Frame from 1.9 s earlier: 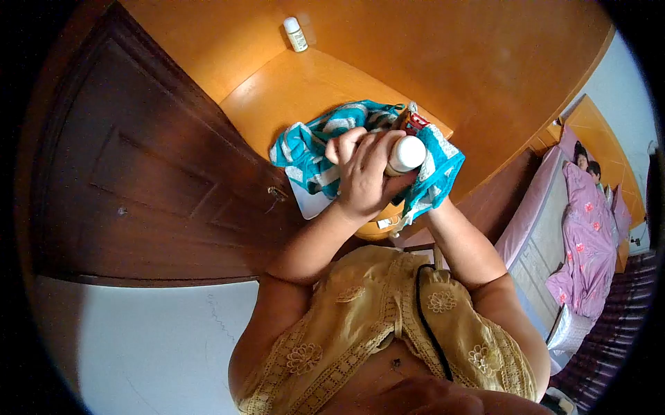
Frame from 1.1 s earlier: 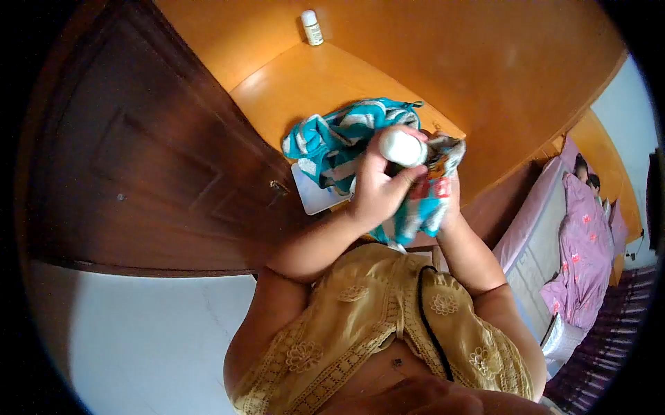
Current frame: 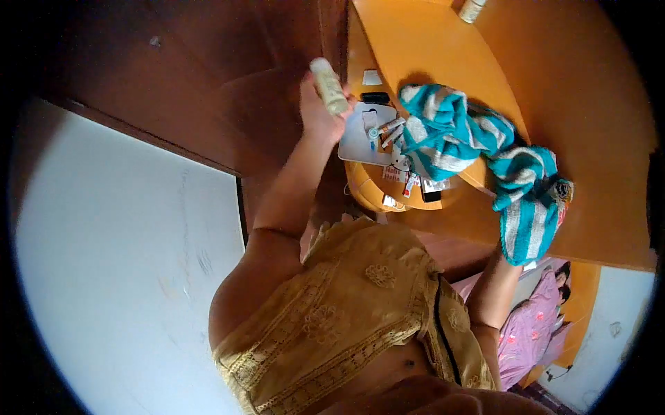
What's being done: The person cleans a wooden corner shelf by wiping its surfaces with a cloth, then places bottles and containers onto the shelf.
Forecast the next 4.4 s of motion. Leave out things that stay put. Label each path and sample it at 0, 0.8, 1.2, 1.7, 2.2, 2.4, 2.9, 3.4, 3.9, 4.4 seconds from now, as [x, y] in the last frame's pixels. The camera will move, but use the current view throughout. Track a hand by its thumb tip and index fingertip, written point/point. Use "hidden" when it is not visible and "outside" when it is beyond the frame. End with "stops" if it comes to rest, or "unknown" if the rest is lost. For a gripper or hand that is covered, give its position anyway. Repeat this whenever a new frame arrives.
teal and white striped towel: [483, 150] [489, 164] [493, 179] [489, 170] [500, 159] [512, 166] [545, 185] [521, 173] [513, 172] [522, 158]
white lotion bottle with white cap: [329, 87] [393, 103] hidden hidden hidden hidden hidden hidden hidden hidden
white lotion bottle with gold ring: [472, 9] [472, 9] [472, 9] [472, 9] [472, 9] [473, 13] [527, 91] [535, 119] [540, 146] [543, 172]
left hand: [310, 74]/[332, 75] [395, 105]/[390, 96] [412, 92]/[404, 87] [364, 93]/[366, 92] [467, 21]/[451, 0] [479, 25]/[465, 8] [518, 112]/[515, 82] [518, 187]/[526, 160] [506, 173]/[513, 165] [525, 183]/[527, 168]
right hand: [548, 188]/[541, 176] [557, 180]/[545, 176] [562, 183]/[549, 178] [552, 183]/[538, 175] [560, 189]/[547, 175] [561, 191]/[549, 177] [580, 172]/[566, 152] [557, 169]/[545, 160] [556, 180]/[544, 157] [532, 202]/[543, 173]

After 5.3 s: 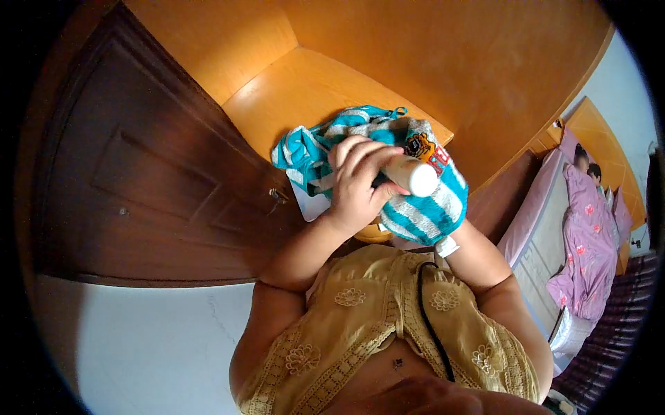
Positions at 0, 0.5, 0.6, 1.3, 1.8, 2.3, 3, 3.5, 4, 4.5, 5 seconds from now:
teal and white striped towel: [400, 150] [374, 144] [368, 140] [404, 200] [308, 178] [422, 127] [256, 124] [276, 76] [285, 89] [336, 130] [274, 68]
white lotion bottle with gold ring: [409, 174] [406, 173] [396, 164] [372, 164] [392, 207] [227, 203] [242, 244] [248, 247] [250, 248] [242, 227] [246, 245]
left hand: [410, 188]/[398, 150] [410, 193]/[389, 158] [405, 190]/[382, 159] [396, 183]/[380, 152] [403, 201]/[393, 186] [257, 181]/[229, 179] [254, 236]/[238, 236] [258, 240]/[244, 239] [268, 243]/[255, 238] [258, 222]/[245, 217] [260, 243]/[250, 238]
right hand: [400, 187]/[399, 153] [388, 185]/[392, 157] [384, 186]/[389, 155] [406, 147]/[387, 137] [376, 201]/[379, 165] [474, 97]/[456, 81] [238, 121]/[229, 102] [268, 58]/[277, 42] [286, 70]/[301, 52] [329, 105]/[340, 68] [265, 58]/[275, 38]

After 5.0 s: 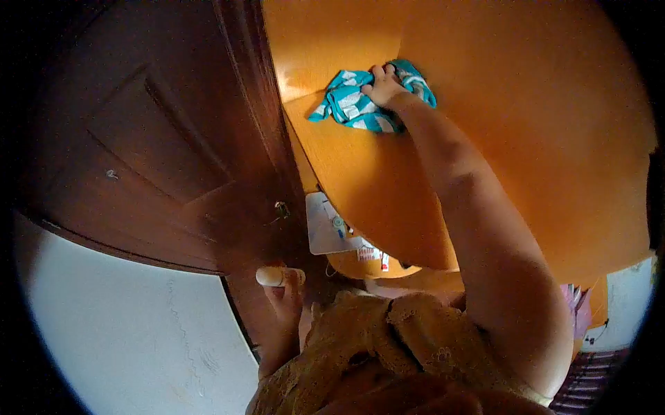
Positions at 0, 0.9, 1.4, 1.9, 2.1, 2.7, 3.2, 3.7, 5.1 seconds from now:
teal and white striped towel: [364, 102] [378, 106] [374, 115] [370, 113] [369, 115] [370, 113] [396, 146] [386, 135] [354, 133]
white lotion bottle with gold ring: [281, 277] [292, 242] [275, 263] [278, 259] [273, 263] [265, 284] [258, 280] [248, 288] [258, 295]
left hand: [294, 278]/[283, 269] [312, 241]/[295, 229] [288, 258]/[277, 250] [293, 255]/[282, 247] [286, 262]/[274, 252] [278, 280]/[265, 274] [270, 281]/[260, 269] [262, 286]/[250, 276] [275, 299]/[260, 289]
right hand: [363, 89]/[376, 71] [410, 114]/[408, 114] [400, 73]/[405, 71] [388, 75]/[393, 70] [391, 70]/[393, 67] [395, 80]/[395, 75] [424, 113]/[427, 110] [369, 66]/[375, 63] [303, 78]/[300, 73]

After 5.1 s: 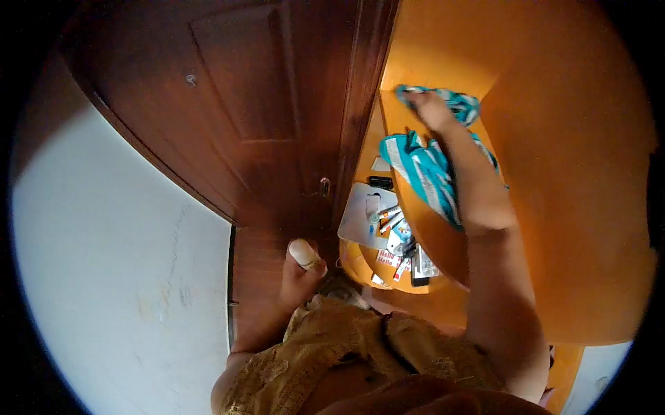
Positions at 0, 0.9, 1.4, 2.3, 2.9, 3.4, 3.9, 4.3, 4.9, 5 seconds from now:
teal and white striped towel: [431, 161] [459, 172] [476, 122] [489, 157] [522, 238] [625, 286] [560, 279] [581, 236] [603, 141] [587, 128]
white lotion bottle with gold ring: [308, 257] [341, 244] [331, 244] [325, 232] [341, 230] [372, 242] [349, 237] [322, 240] [283, 243] [280, 245]
left hand: [320, 266]/[313, 253] [354, 258]/[349, 241] [343, 252]/[338, 238] [334, 237]/[328, 222] [359, 234]/[347, 213] [382, 246]/[378, 222] [358, 240]/[353, 223] unknown
right hand: [410, 100]/[408, 93] [423, 223]/[422, 184] [447, 115]/[460, 110] [464, 157]/[475, 142] [501, 246]/[511, 234] unknown

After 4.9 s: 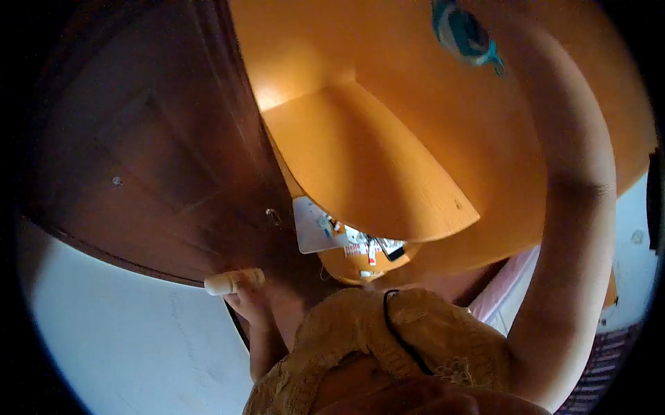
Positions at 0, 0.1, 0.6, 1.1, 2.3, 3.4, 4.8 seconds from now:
teal and white striped towel: [462, 33] [446, 34] outside outside outside outside outside
white lotion bottle with gold ring: [234, 281] [234, 284] [250, 233] [298, 159] stops
left hand: [239, 277]/[230, 269] [236, 281]/[229, 273] [257, 232]/[246, 226] [312, 153]/[303, 145] [316, 158]/[305, 150] [314, 159]/[303, 154] [315, 160]/[308, 151]

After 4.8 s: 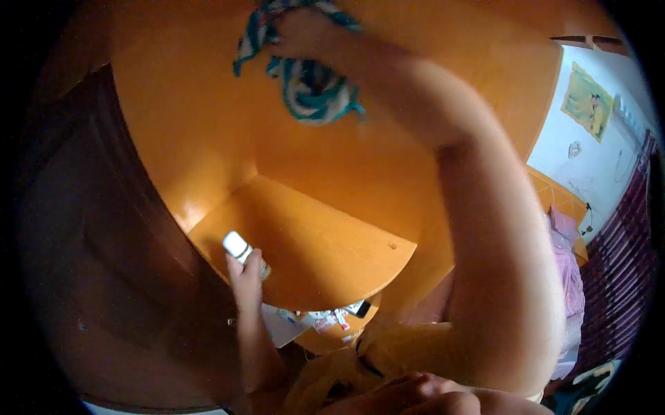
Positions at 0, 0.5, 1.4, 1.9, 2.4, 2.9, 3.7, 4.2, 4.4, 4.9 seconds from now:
teal and white striped towel: [303, 67] [422, 84] [442, 197] [311, 106] [276, 83] [262, 157] [313, 258] [214, 236] [268, 266] [430, 256]
white lotion bottle with gold ring: [245, 255] [246, 256] [247, 252] [246, 249] [247, 247] [247, 247] [212, 294] [208, 290] [185, 308] [307, 263]
left hand: [255, 251]/[246, 247] [255, 251]/[247, 243] [258, 252]/[249, 245] [257, 249]/[245, 241] [258, 250]/[247, 244] [259, 247]/[246, 242] [208, 292]/[210, 283] [202, 285]/[204, 277] [174, 303]/[176, 297] [276, 243]/[306, 245]
right hand: [268, 53]/[281, 30] [407, 54]/[405, 19] [435, 208]/[427, 178] [290, 116]/[294, 97] [247, 98]/[246, 78] [245, 162]/[239, 141] [318, 271]/[305, 253] [216, 262]/[202, 242] [257, 298]/[241, 279] [443, 246]/[429, 240]

